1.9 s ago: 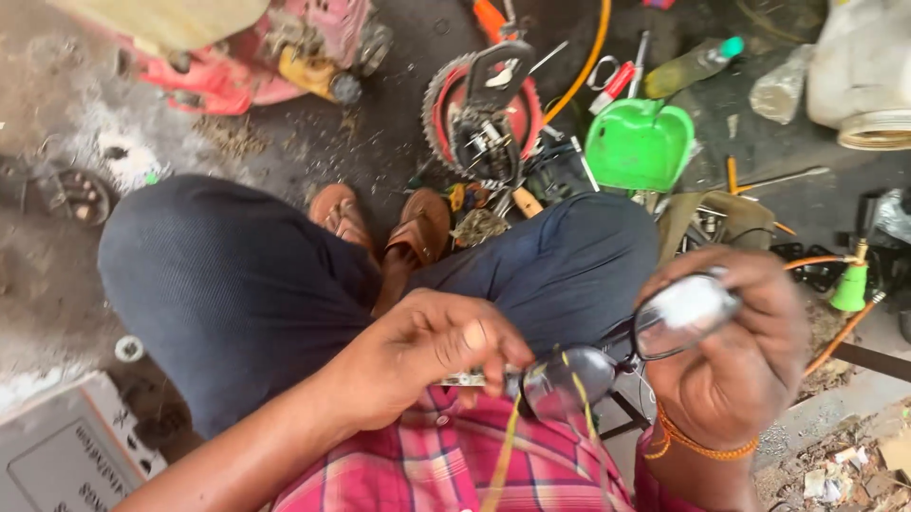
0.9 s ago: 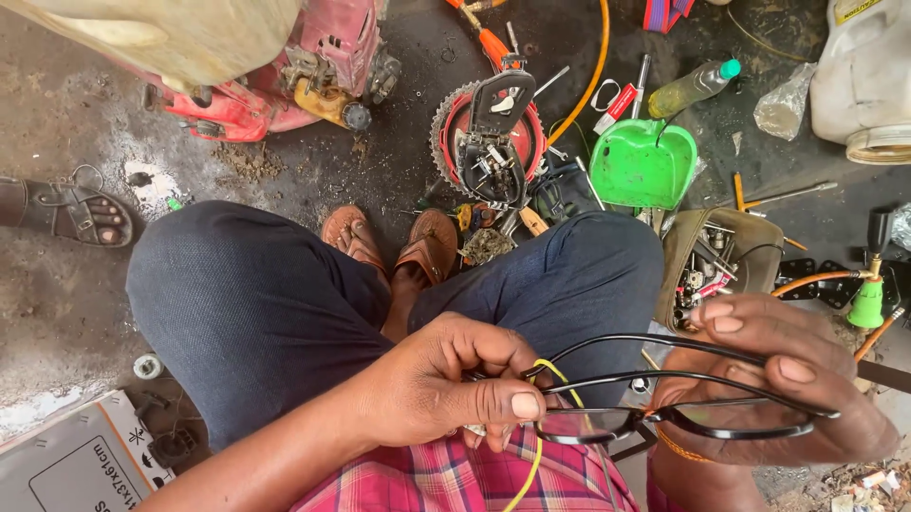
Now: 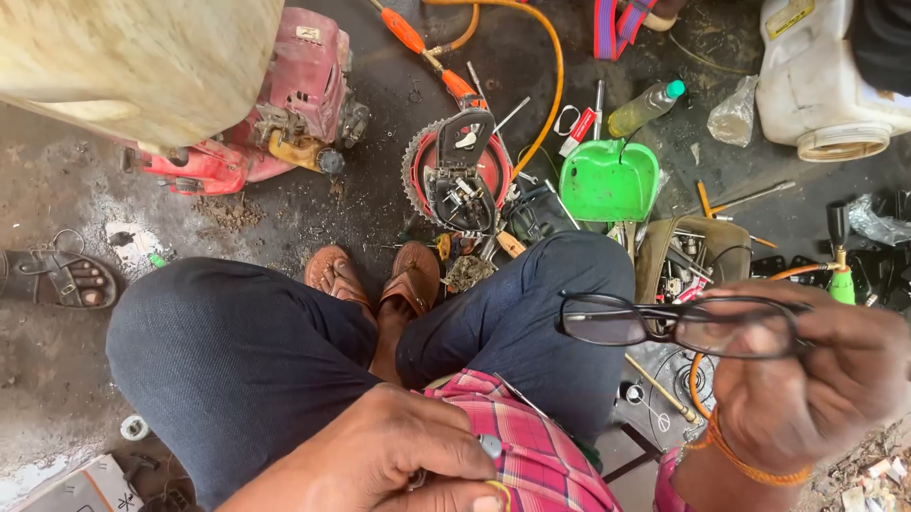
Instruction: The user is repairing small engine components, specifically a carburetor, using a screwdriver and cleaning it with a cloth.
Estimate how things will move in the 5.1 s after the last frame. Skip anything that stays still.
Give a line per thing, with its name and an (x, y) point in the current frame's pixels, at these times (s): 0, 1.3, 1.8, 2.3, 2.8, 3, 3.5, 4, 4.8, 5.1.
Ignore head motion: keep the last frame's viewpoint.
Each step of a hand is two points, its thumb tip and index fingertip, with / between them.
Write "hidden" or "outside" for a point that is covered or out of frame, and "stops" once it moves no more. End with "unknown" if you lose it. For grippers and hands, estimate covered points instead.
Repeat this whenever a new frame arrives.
small metal carburetor: hidden hidden hidden (359, 369) (430, 326) (432, 329) (437, 333) stops
left hand: (492, 506)/(483, 493) outside unknown

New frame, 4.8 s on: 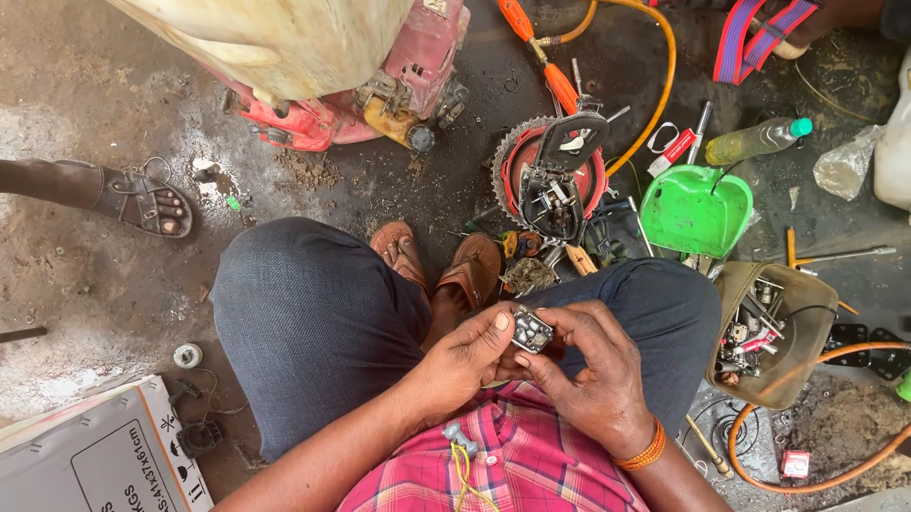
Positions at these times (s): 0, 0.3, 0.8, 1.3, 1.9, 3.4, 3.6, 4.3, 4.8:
small metal carburetor: (531, 331) (527, 331) (506, 308) (514, 320) (509, 342) (505, 345) (506, 347) (513, 354) (515, 353)
green-handled screwdriver: hidden hidden hidden (631, 392) (646, 374) (629, 356) (629, 357) (642, 384) (629, 345)
left hand: (502, 311)/(540, 326) (502, 313)/(544, 310) (505, 320)/(513, 280) (511, 330)/(522, 287) (528, 365)/(515, 325) (526, 356)/(512, 328) (530, 360)/(514, 333) (539, 373)/(529, 342) (537, 371)/(524, 342)
right hand: (520, 358)/(541, 311) (518, 357)/(537, 315) (588, 439)/(564, 414) (665, 372)/(639, 342) (552, 353)/(554, 340) (542, 349)/(542, 345) (541, 349)/(543, 340) (555, 366)/(556, 361) (551, 356)/(555, 353)

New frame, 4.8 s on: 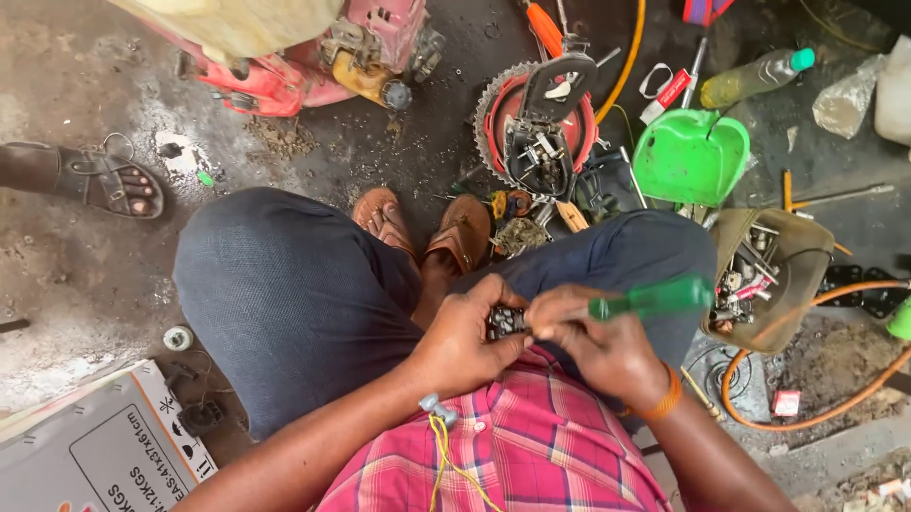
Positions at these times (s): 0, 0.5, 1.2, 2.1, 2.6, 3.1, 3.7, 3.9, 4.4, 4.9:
small metal carburetor: (504, 321) (505, 325) (454, 277) (412, 221) (380, 178) (415, 207) (451, 238) (471, 247) (496, 224) (501, 243)
green-handled screwdriver: (619, 306) (615, 317) (573, 256) (465, 152) (465, 152) (465, 152) hidden hidden hidden hidden
thin cleaning wire: hidden hidden hidden hidden hidden hidden (495, 248) (504, 250) (531, 237) (532, 248)
left hand: (527, 338)/(513, 309) (526, 336)/(515, 305) (489, 293)/(473, 263) (384, 228)/(351, 173) (410, 189)/(384, 142) (370, 155)/(377, 149) (479, 244)/(476, 232) (494, 247)/(483, 231) (500, 250)/(507, 204) (494, 266)/(520, 219)
right hand: (541, 322)/(543, 318) (539, 327)/(542, 318) (553, 279)/(551, 270) (456, 209)/(464, 201) (453, 212)/(454, 206) (419, 196)/(424, 196) (510, 240)/(505, 245) (515, 258)/(513, 251) (537, 254)/(538, 237) (536, 268)/(535, 249)

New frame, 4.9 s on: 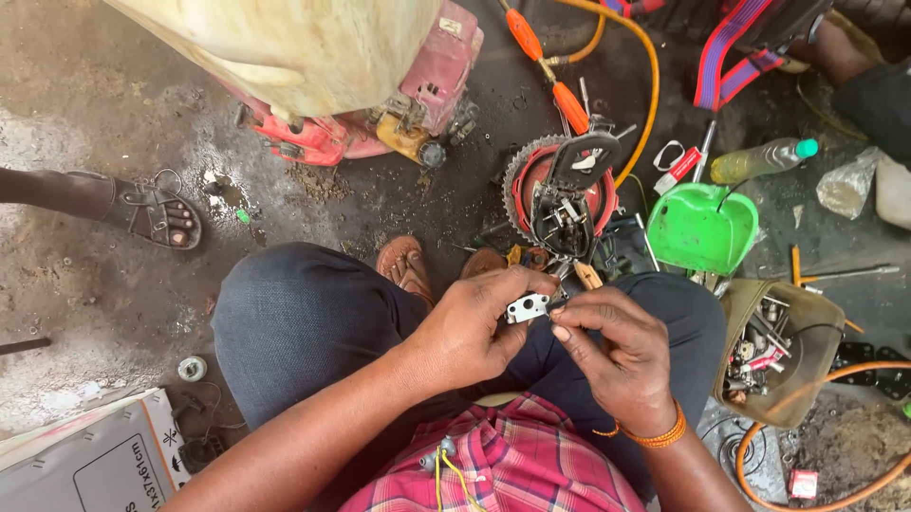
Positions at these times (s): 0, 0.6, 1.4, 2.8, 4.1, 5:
left hand: (519, 327)/(548, 287) (513, 321)/(533, 280) (516, 312)/(534, 270) (529, 335)/(542, 292) (543, 358)/(557, 302) (539, 344)/(546, 297)
right hand: (558, 331)/(559, 314) (542, 323)/(545, 314) (543, 319)/(545, 309) (567, 318)/(560, 308) (562, 329)/(564, 317) (554, 333)/(534, 319)

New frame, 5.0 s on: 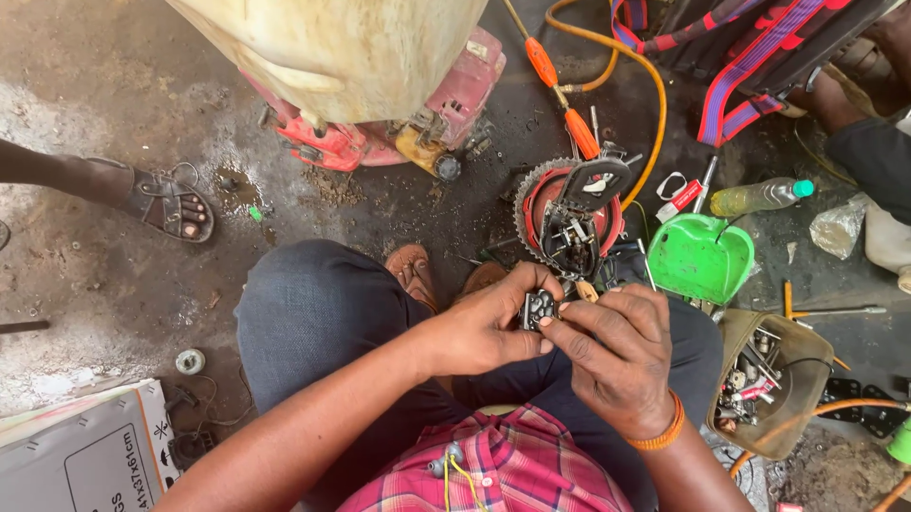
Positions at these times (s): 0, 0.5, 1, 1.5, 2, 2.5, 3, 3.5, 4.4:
small metal carburetor: (539, 310) (537, 314) (543, 298) (531, 294) (523, 295) (522, 296) (529, 294) (534, 294) (538, 298)
left hand: (548, 347)/(557, 301) (546, 351)/(558, 304) (536, 335)/(551, 278) (549, 326)/(537, 272) (551, 313)/(516, 278) (551, 316)/(516, 279) (536, 321)/(540, 274) (530, 315)/(550, 272) (530, 314)/(548, 272)
right hand: (564, 336)/(547, 321) (565, 333)/(546, 323) (571, 323)/(550, 310) (564, 319)/(559, 303) (549, 315)/(548, 297) (559, 321)/(546, 304) (570, 318)/(551, 300) (568, 307)/(559, 297) (555, 315)/(560, 298)

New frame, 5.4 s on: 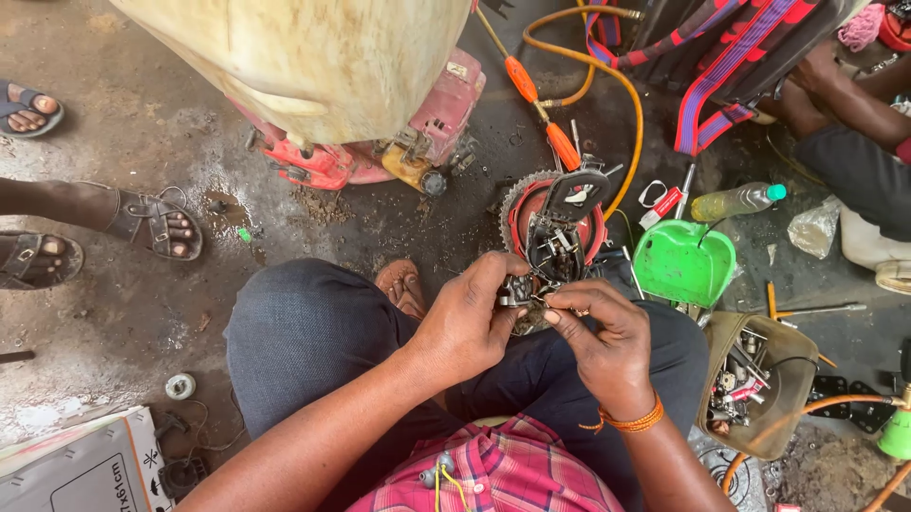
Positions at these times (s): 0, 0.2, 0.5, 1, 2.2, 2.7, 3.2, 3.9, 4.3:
small metal carburetor: (518, 292) (521, 293) (522, 296) (533, 315) (528, 300) (525, 298) (526, 300) (527, 304) (501, 273)
left hand: (511, 312)/(519, 266) (518, 315)/(527, 270) (525, 320)/(530, 276) (522, 320)/(540, 285) (530, 320)/(550, 276) (527, 320)/(546, 278) (520, 321)/(544, 283) (526, 318)/(541, 278) (501, 291)/(511, 247)
right hand: (546, 315)/(551, 300) (548, 319)/(551, 303) (544, 320)/(548, 304) (543, 318)/(545, 308) (548, 325)/(554, 312) (545, 325)/(548, 312) (547, 323)/(550, 313) (553, 320)/(555, 314) (543, 328)/(547, 318)

